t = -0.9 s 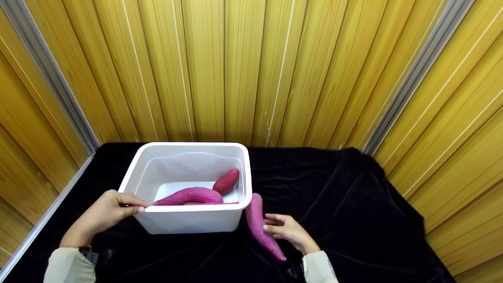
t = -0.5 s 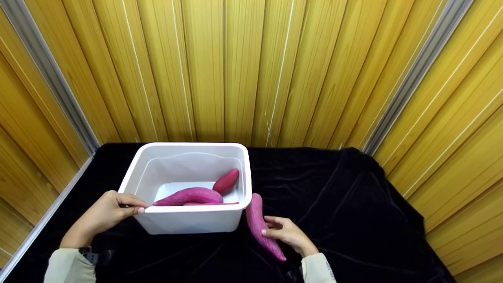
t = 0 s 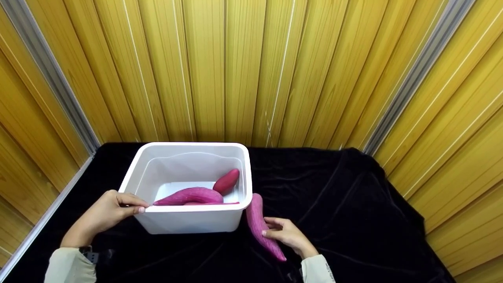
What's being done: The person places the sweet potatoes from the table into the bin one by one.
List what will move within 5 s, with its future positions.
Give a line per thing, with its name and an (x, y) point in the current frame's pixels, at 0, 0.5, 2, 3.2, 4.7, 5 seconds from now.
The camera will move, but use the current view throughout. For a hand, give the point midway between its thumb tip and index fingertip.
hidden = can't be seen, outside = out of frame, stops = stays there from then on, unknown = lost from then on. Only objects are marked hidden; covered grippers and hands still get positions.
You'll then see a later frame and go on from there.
long curved pink-purple sweet potato: (260, 230) (261, 230) (266, 218) (272, 203) (266, 184) (262, 180)
right hand: (267, 228) (268, 228) (273, 216) (280, 201) (274, 182) (270, 179)

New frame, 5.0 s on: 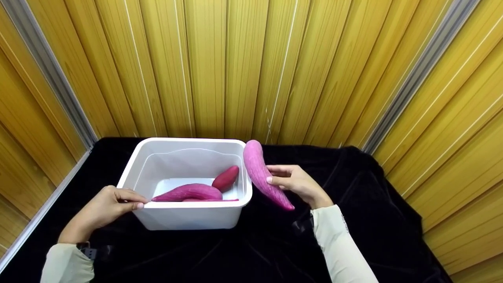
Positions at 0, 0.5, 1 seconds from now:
long curved pink-purple sweet potato: (262, 178) (253, 174) (245, 170)
right hand: (270, 177) (262, 173) (253, 170)

